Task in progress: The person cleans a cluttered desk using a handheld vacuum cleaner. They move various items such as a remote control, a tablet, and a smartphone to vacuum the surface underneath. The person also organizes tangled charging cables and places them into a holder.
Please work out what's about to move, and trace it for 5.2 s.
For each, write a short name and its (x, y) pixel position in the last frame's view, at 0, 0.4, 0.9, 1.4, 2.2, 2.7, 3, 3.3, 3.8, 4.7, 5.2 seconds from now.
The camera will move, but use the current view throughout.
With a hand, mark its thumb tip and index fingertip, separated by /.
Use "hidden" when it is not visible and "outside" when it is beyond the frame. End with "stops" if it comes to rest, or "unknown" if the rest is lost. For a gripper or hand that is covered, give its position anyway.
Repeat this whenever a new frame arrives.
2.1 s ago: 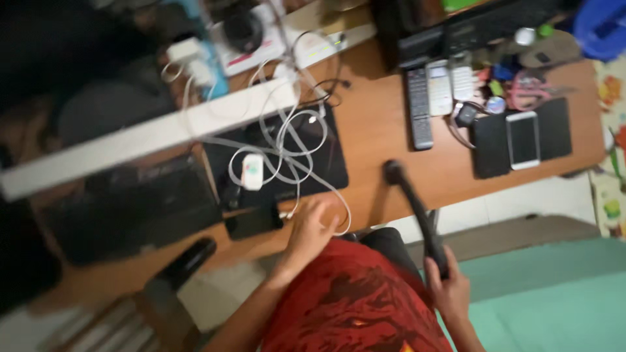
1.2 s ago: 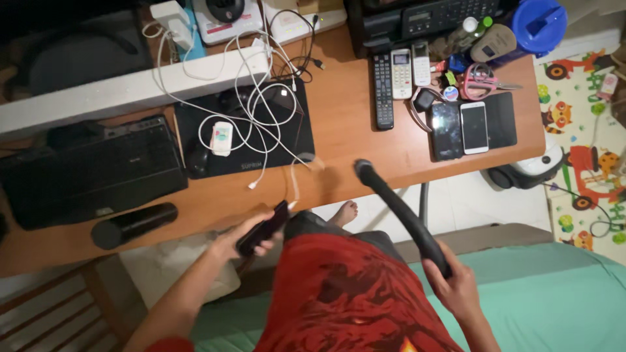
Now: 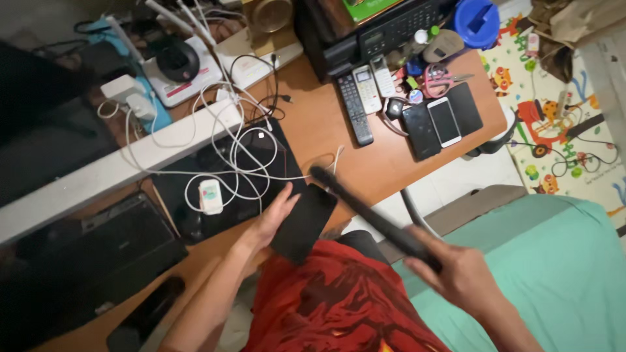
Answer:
black vacuum hose handle: (377, 221) (405, 213) (465, 196) (468, 209) (451, 207) (433, 220) (411, 210) (400, 200) (384, 196) (380, 185) (374, 178)
black smartphone: (304, 223) (313, 215) (346, 150) (325, 115) (319, 135) (321, 122) (323, 116) stops
thin white phone charging cable: (331, 168) (328, 166) (353, 135) (354, 177) (323, 237) (327, 226) (328, 217) stops
long white cable: (240, 147) (240, 147) (240, 147) (240, 147) (240, 147) (240, 147) (240, 147) (227, 130) (208, 164) (227, 140) (226, 152)
left hand: (287, 187)/(311, 195) (311, 224)/(319, 197) (345, 176)/(336, 136) (332, 128)/(340, 127) (325, 151)/(332, 149) (327, 135)/(340, 124) (265, 161)/(249, 143) (232, 140)/(209, 120) (204, 175)/(203, 152) (177, 11)/(181, 7) outside
right hand: (408, 264)/(414, 226) (444, 258)/(447, 232) (498, 227)/(499, 209) (503, 242)/(504, 222) (485, 242)/(486, 221) (469, 258)/(472, 239) (436, 244)/(445, 228) (420, 237)/(425, 222) (400, 237)/(409, 224) (399, 219)/(409, 205) (394, 208)/(402, 191)

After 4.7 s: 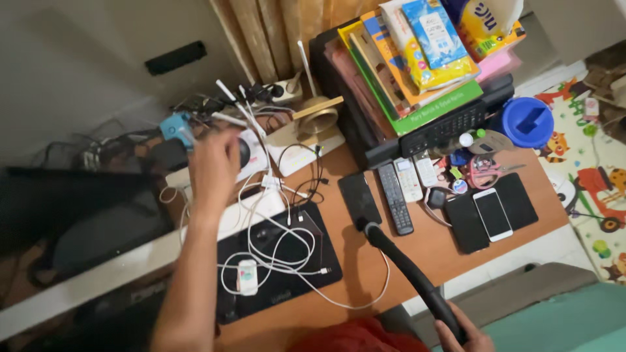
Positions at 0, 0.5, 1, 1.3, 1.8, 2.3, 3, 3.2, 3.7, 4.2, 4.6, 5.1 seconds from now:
black vacuum hose handle: (416, 278) (411, 260) (413, 261) (417, 269) (421, 294) (419, 326) (421, 324) (420, 326) (424, 328) (423, 335) outside outside
long white cable: (264, 230) (261, 239) (261, 239) (261, 239) (273, 246) (242, 241) (213, 245) (170, 244) (176, 280) (137, 307) (143, 280) (144, 307)
left hand: (235, 142)/(238, 137) (233, 87)/(231, 86) (244, 91)/(237, 93) (262, 79)/(247, 87) (266, 219)/(246, 203) (234, 221)/(234, 222) (196, 235)/(194, 201) (146, 245)/(156, 191) (193, 281)/(185, 232) (153, 301)/(159, 265) (119, 284)/(136, 266) (107, 335)/(92, 341)
right hand: (438, 322)/(448, 304) (432, 304)/(439, 284) (433, 307)/(442, 285) (438, 321)/(448, 297) (444, 341)/(450, 321) outside/(448, 338) outside/(449, 333) outside/(446, 333) outside/(447, 333) outside/(445, 333) outside/(410, 346) outside/(331, 346)

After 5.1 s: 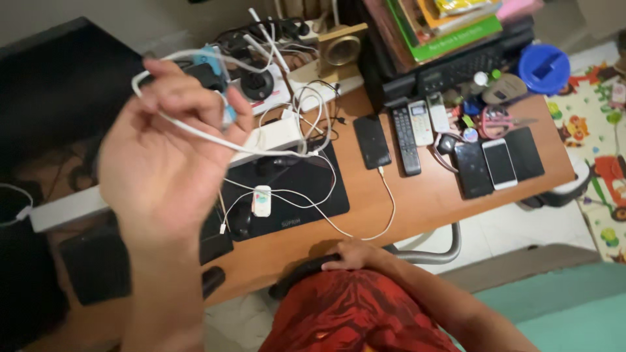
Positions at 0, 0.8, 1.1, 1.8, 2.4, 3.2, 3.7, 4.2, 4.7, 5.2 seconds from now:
black vacuum hose handle: (308, 268) (316, 242) stops
long white cable: (181, 125) (152, 164) (159, 178) (279, 181) (329, 144) (264, 153) (289, 155) (256, 164) (332, 126) (326, 182)
left hand: (158, 93)/(150, 76) (89, 143)/(85, 137) (72, 168)/(68, 163) (218, 144)/(234, 135) (233, 134)/(257, 150) (178, 146)/(215, 134) (238, 141)/(266, 125) (193, 159)/(221, 156) (177, 218)/(186, 235) (312, 174)/(327, 193)
right hand: (326, 269)/(331, 262) (385, 132)/(386, 134) (600, 36)/(603, 37) outside (389, 88)/(392, 52) (343, 157)/(339, 146) (327, 152)/(325, 144) (340, 160)/(339, 160) (523, 44)/(511, 54) (356, 156)/(358, 149)

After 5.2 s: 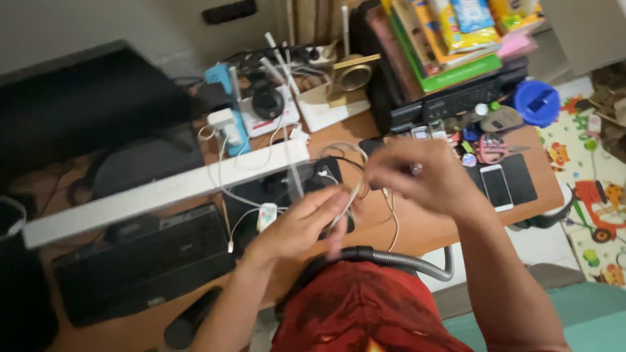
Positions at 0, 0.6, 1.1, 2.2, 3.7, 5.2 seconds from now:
long white cable: (344, 200) (334, 192) (329, 199) (300, 199) (327, 107) (308, 62)
left hand: (335, 193)/(348, 211) (330, 190)/(346, 204) (321, 203)/(328, 219) (279, 174)/(287, 174) (339, 69)/(327, 75) (302, 53)/(298, 36)
right hand: (375, 176)/(375, 170) (354, 198)/(350, 197) (328, 220)/(332, 214) (340, 154)/(326, 152) (324, 108)/(317, 109) (313, 259)/(307, 244)

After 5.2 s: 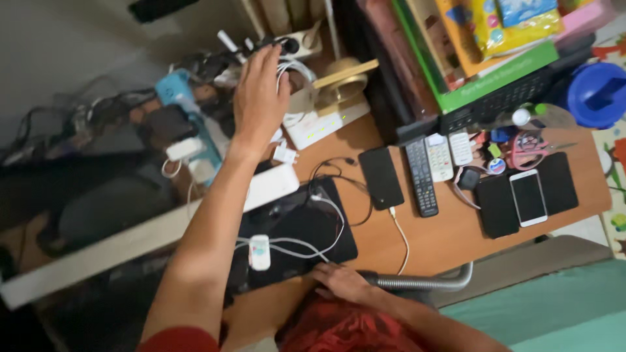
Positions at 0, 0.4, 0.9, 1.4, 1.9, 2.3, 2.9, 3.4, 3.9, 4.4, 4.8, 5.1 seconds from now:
long white cable: (291, 80) (290, 100) stops
white charger with cable: (285, 154) (285, 154) (284, 169) (369, 180) (481, 178) (400, 252) (384, 241) (398, 235) (349, 324) (377, 253) (415, 249) (406, 240)
left hand: (282, 78)/(274, 54) (257, 147)/(255, 147) (268, 189)/(274, 182) (323, 313)/(326, 294) (194, 344)/outside (225, 330)/(237, 317) (298, 255)/(298, 256) (328, 327)/(312, 345) (267, 307)/(266, 349) (328, 226)/(328, 220) (317, 162)/(317, 156) (317, 168)/(325, 169)
right hand: (319, 292)/(311, 275) (315, 289)/(306, 271) (322, 159)/(304, 166) (362, 192)/(360, 153) (485, 155)/(477, 138) (400, 235)/(391, 214) (384, 264)/(372, 238) (387, 241)/(383, 225) (358, 341)/(324, 309) (369, 259)/(362, 258) (410, 248)/(401, 252) (402, 231)/(390, 227)

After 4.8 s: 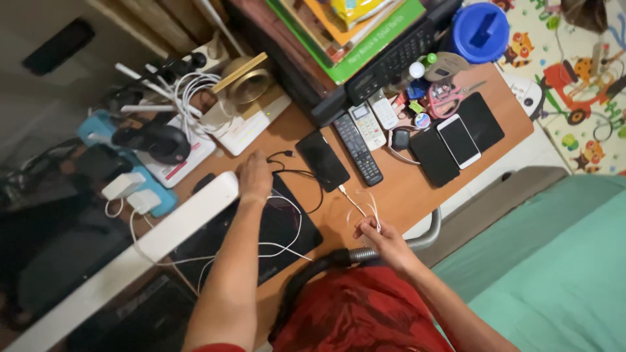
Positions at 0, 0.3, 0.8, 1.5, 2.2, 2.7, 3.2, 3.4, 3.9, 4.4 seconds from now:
white charger with cable: (372, 225) (357, 219) (343, 215) (363, 229) (295, 244) (289, 259) (272, 235) (292, 270) (302, 271) (293, 276)
black USB cable: (289, 174) (271, 176) (265, 187) (272, 162) (215, 326) (253, 287) (162, 315) outside (178, 313) (147, 313)
left hand: (265, 162)/(263, 156) (252, 169)/(262, 167) (240, 216)/(259, 220) (262, 179)/(258, 173) (126, 274)/(130, 263) outside/(228, 346) outside outside (235, 343)/(236, 333) (200, 319)/(188, 324)
right hand: (364, 225)/(357, 231) (348, 211)/(337, 210) (338, 204)/(327, 201) (358, 214)/(348, 215) (291, 263)/(264, 233) (275, 274)/(254, 253) (274, 257)/(261, 248) (296, 282)/(286, 277) (298, 291)/(295, 282) (291, 301)/(289, 290)

